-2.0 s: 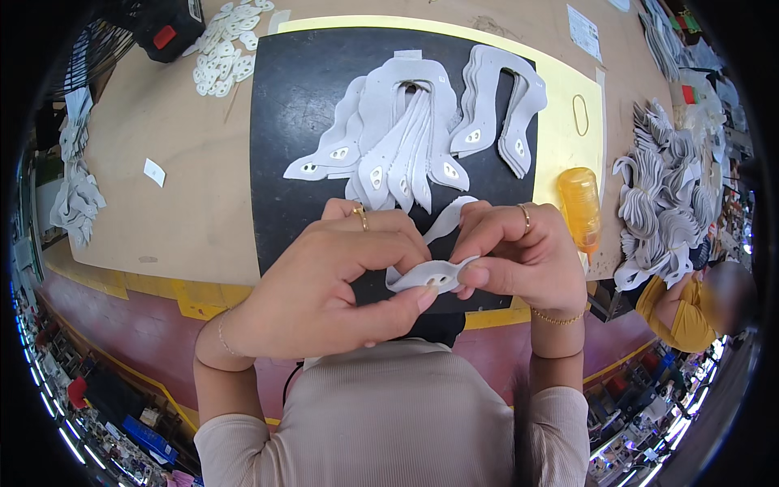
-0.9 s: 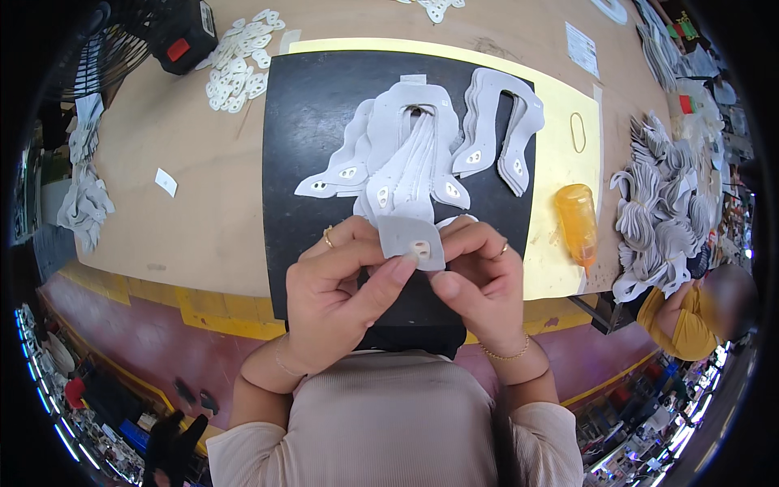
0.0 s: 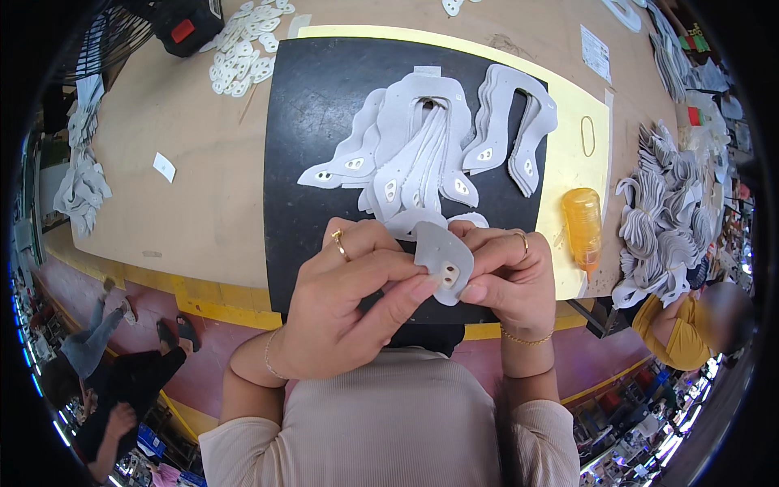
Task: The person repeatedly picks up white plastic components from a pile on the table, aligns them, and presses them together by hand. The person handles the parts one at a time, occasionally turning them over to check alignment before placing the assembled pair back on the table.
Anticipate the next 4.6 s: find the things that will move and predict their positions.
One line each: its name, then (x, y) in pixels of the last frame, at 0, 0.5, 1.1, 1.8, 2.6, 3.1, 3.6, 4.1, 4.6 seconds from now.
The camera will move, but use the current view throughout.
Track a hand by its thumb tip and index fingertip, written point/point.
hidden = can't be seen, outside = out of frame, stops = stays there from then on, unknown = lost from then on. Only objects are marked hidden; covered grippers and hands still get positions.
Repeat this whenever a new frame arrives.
U-shaped white shoe eyestay piece: (438, 247) (438, 250) (438, 244) (432, 237) (434, 242) (430, 232) (420, 239) (419, 248) (406, 265)
left hand: (426, 289)/(427, 274) (426, 293)/(428, 279) (433, 296)/(425, 286) (425, 285)/(416, 278) (416, 274)/(413, 266) (429, 294)/(414, 288) (408, 339)/(398, 329) (408, 348)/(397, 293) (399, 299)/(399, 283)
right hand: (451, 299)/(453, 280) (450, 297)/(458, 283) (447, 292)/(466, 278) (440, 279)/(448, 267) (455, 260)/(456, 258) (434, 269)/(448, 270) (471, 233)/(472, 222) (423, 274)/(441, 258) (439, 323)/(434, 273)

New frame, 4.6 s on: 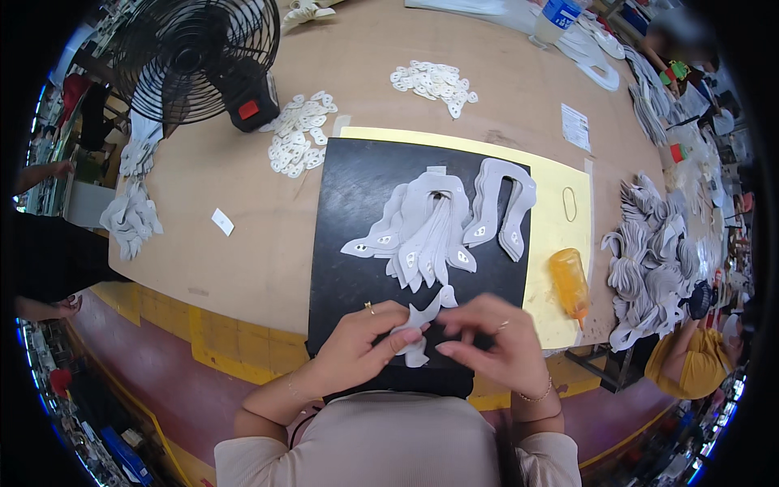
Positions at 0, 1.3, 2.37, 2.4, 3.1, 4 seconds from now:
U-shaped white shoe eyestay piece: (421, 319) (517, 165) stops
left hand: (415, 339)/(415, 328) (499, 159)/(508, 132) (465, 257)/(462, 232) (464, 259)/(463, 233) (407, 192)/(401, 177) (405, 211)/(411, 192)
right hand: (445, 356)/(441, 317) (535, 188)/(541, 169) (516, 237)/(533, 207) (516, 237)/(535, 206) (488, 193)/(496, 166) (466, 199)/(470, 187)

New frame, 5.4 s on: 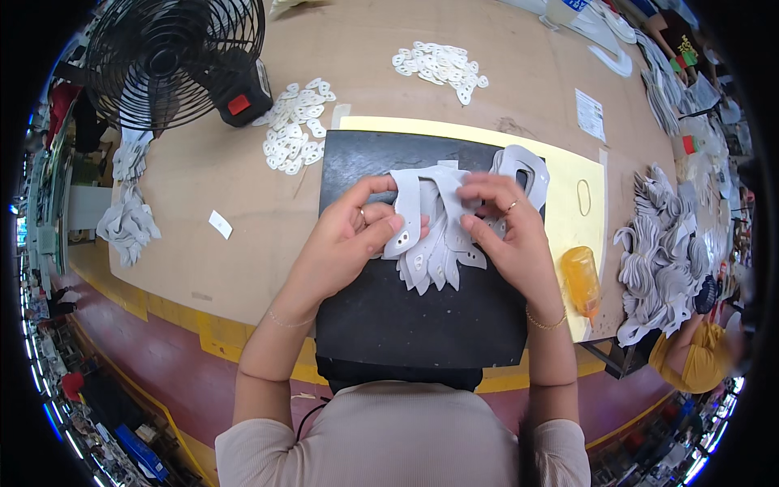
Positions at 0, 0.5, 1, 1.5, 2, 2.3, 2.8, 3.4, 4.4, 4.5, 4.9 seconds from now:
U-shaped white shoe eyestay piece: (420, 195) (438, 210) (434, 216) (435, 225) (444, 233) stops
left hand: (397, 214)/(396, 185) (432, 253)/(410, 190) (438, 272)/(412, 207) (438, 263)/(412, 220) (431, 270)/(436, 254) (436, 278)/(442, 270) (435, 279)/(443, 274) (440, 281)/(444, 271) (436, 274)/(445, 271) (440, 269)/(449, 265) (440, 268)/(448, 268)
right hand: (468, 214)/(469, 191) (448, 282)/(456, 259) (455, 273)/(470, 270) (453, 264)/(462, 261) (464, 266)/(470, 258) (462, 270)/(468, 268) (462, 275)/(470, 274) stops

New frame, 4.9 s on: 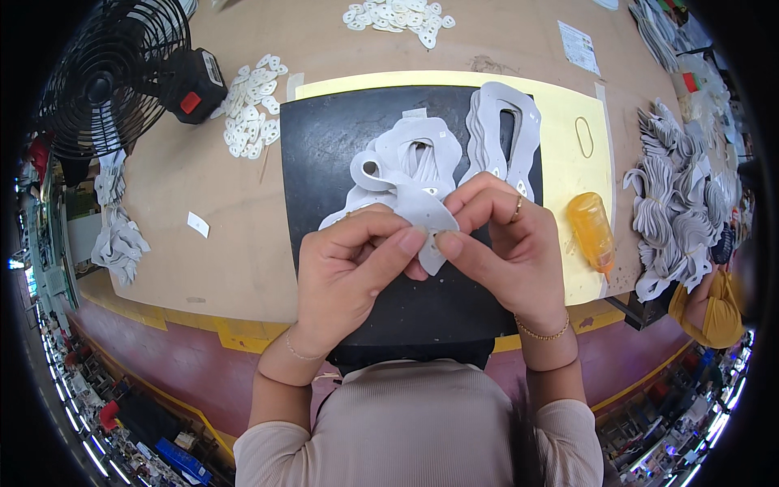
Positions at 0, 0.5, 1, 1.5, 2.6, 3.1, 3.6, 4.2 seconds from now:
U-shaped white shoe eyestay piece: (411, 202) (411, 210) (419, 211) (419, 214) (429, 214) (435, 214) (430, 212) (423, 216)
left hand: (412, 237)/(423, 236) (407, 243)/(416, 246) (414, 271)/(420, 269) (411, 277)/(414, 275) (420, 276)/(426, 275) (422, 278)/(430, 270) (418, 267)/(426, 260) (414, 271)/(417, 265)
right hand: (439, 243)/(456, 242) (451, 242)/(448, 236) (452, 237)/(443, 240) (450, 253)/(446, 252) (451, 248)/(443, 253) (448, 253)/(450, 250) (454, 257)/(450, 250) (439, 277)/(440, 260)

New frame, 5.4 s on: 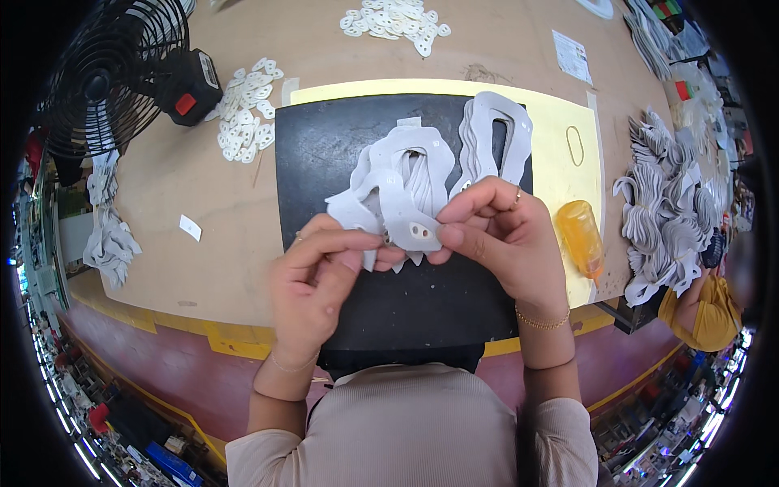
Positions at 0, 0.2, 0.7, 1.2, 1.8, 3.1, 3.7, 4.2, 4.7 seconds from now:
U-shaped white shoe eyestay piece: (392, 209) (409, 217) (429, 226) (522, 73) (504, 109) stops
U-shaped white shoe eyestay piece: (413, 138) (413, 138) (413, 138) (413, 138) (413, 138) (406, 173) (414, 168) (384, 189) (399, 195)
left hand: (356, 251)/(370, 238) (392, 264)/(403, 240) (416, 277)/(421, 257) (508, 169)/(505, 96) (398, 159)/(391, 157) (369, 169)/(374, 151) (410, 208)/(397, 120) (388, 236)/(345, 123) (393, 240)/(343, 136)
right hand: (445, 233)/(443, 219) (448, 248)/(449, 227) (447, 269)/(443, 241) (550, 168)/(549, 135) (519, 195)/(534, 177) (442, 192)/(441, 156) (466, 185)/(466, 174) (450, 242)/(439, 232) (440, 240)/(440, 233)

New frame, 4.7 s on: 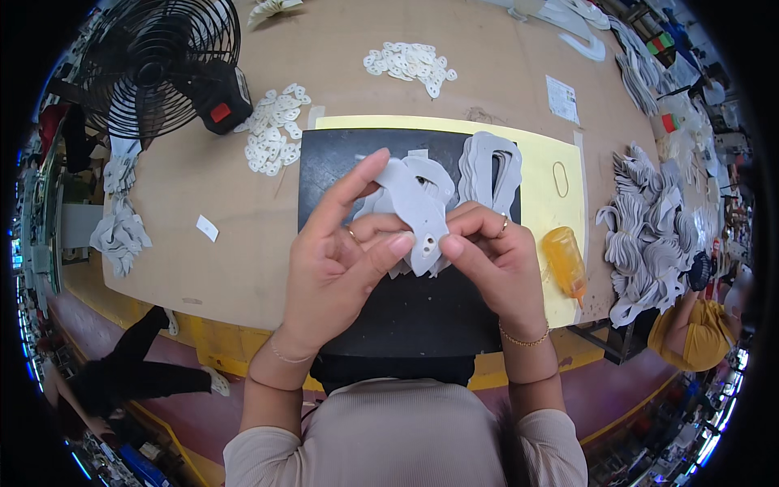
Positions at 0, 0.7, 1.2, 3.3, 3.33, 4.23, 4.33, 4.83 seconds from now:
U-shaped white shoe eyestay piece: (414, 205) (434, 217) (430, 214) (426, 230) (426, 230) (427, 235) (426, 231) (417, 221)
left hand: (406, 240)/(373, 157) (420, 258)/(386, 182) (415, 260)/(378, 191) (415, 277)/(419, 266) (415, 278)/(419, 266) (411, 266)/(413, 258) (407, 257)/(414, 240) (416, 257)/(421, 236)
right hand: (443, 246)/(442, 241) (449, 247)/(454, 243) (435, 247)/(449, 236) (436, 276)/(442, 262) (436, 275)/(442, 262) (439, 260)/(446, 256) (437, 262)/(446, 257) (433, 258)/(448, 256)

